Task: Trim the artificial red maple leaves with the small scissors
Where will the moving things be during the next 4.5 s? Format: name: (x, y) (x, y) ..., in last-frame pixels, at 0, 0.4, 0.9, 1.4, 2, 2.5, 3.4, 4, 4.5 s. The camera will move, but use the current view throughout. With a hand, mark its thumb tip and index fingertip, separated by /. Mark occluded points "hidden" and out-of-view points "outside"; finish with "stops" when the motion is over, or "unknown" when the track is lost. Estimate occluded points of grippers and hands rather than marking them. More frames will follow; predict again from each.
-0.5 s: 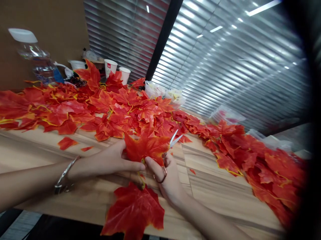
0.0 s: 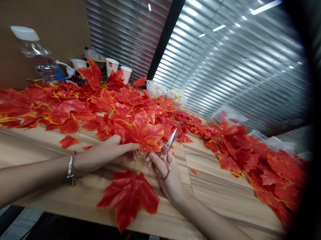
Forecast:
red maple sprig with two leaves: (139, 135) (140, 133) (137, 124) stops
left hand: (140, 145)/(138, 157) (140, 141)/(135, 152) (135, 131)/(131, 137) (138, 136)/(135, 141) (138, 138)/(135, 147) (138, 138)/(135, 146) (137, 135)/(132, 145) (137, 135)/(131, 145) (136, 135)/(129, 146)
right hand: (151, 153)/(153, 154) (154, 152)/(149, 158) (153, 153)/(150, 157) (150, 153)/(148, 159) (152, 152)/(150, 158) (153, 153)/(152, 160) (151, 154)/(154, 163) (151, 154)/(153, 163) (151, 153)/(152, 161)

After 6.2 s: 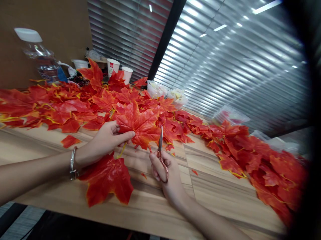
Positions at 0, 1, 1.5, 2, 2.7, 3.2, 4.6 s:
red maple sprig with two leaves: (137, 125) (139, 129) (140, 131) (140, 131) (142, 135) (142, 135) (138, 129)
left hand: (135, 135)/(131, 135) (135, 131)/(124, 134) (137, 134)/(127, 134) (135, 134)/(127, 134) (139, 138)/(131, 138) (138, 138)/(131, 137) (132, 129)/(126, 131)
right hand: (150, 154)/(154, 164) (154, 153)/(154, 164) (154, 152)/(154, 163) (155, 152)/(155, 163) (156, 152)/(155, 163) (157, 152)/(157, 163) (161, 147)/(158, 160)

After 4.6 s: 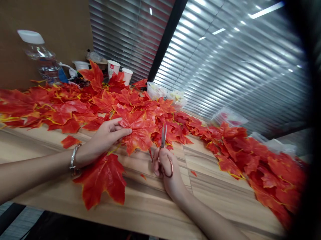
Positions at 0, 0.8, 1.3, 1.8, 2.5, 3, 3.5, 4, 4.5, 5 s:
left hand: (132, 130)/(126, 132) (136, 137)/(129, 135) (136, 137)/(129, 136) (137, 137)/(131, 136) (133, 133)/(129, 133) (134, 135)/(128, 134) stops
right hand: (161, 148)/(157, 161) (156, 152)/(153, 162) (156, 152)/(156, 164) (157, 151)/(157, 164) (155, 153)/(153, 164) (153, 154)/(152, 163) (153, 153)/(155, 163) (153, 152)/(154, 160) (153, 152)/(153, 160) (158, 150)/(159, 164)

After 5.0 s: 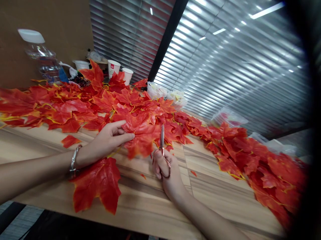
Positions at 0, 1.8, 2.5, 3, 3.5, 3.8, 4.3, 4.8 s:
red maple sprig with two leaves: (139, 135) hidden hidden (130, 132) (126, 130) (127, 131) stops
small rose-gold scissors: (162, 148) (152, 157) (152, 156) (153, 154) (152, 154) (151, 159) stops
right hand: (158, 150)/(159, 164) (146, 164)/(151, 173) (145, 163)/(150, 171) (146, 160)/(150, 169) (150, 160)/(152, 170) (150, 168)/(149, 175) (146, 168)/(149, 175) (145, 166)/(148, 173)

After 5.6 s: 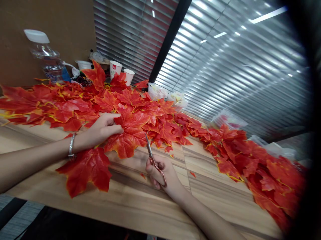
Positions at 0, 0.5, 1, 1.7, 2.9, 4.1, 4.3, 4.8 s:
red maple sprig with two leaves: (128, 132) (130, 137) (133, 143) (137, 154) (141, 150) (141, 149) (140, 150) (141, 152)
small rose-gold scissors: (151, 156) (153, 155) (154, 158) (157, 156) (162, 152) (159, 159) (158, 162) (158, 159)
left hand: (124, 129)/(119, 131) (125, 134)/(117, 135) (128, 139)/(121, 139) (133, 152)/(129, 152) (135, 149)/(126, 147) (135, 148)/(124, 146) (135, 149)/(124, 147) (134, 152)/(129, 152)
right hand: (144, 165)/(149, 173) (146, 162)/(150, 171) (152, 165)/(150, 172) (154, 162)/(149, 168) (155, 158)/(154, 166) (156, 168)/(150, 174) (151, 168)/(149, 172) (149, 165)/(149, 169)

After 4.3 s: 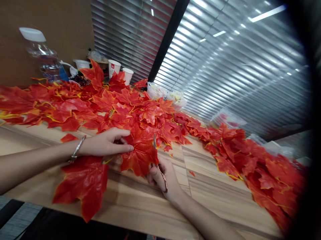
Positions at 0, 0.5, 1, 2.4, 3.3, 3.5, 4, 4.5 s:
red maple sprig with two leaves: (139, 150) (140, 152) (140, 150) (139, 150) (136, 152) (135, 144) (133, 143) (122, 167)
small rose-gold scissors: (157, 161) (157, 159) (159, 156) (157, 156) (163, 149) (157, 157) (153, 168) (156, 155)
left hand: (134, 149)/(123, 147) (133, 152)/(127, 152) (134, 150)/(122, 147) (133, 150)/(121, 147) (133, 148)/(119, 147) (132, 138)/(127, 140) (131, 136)/(127, 138) (126, 155)/(120, 156)
right hand: (150, 168)/(148, 172) (148, 165)/(148, 168) (151, 161)/(149, 165) (150, 161)/(150, 168) (163, 150)/(155, 161) (159, 163)/(150, 169) (155, 179)/(150, 180) (160, 162)/(151, 170)

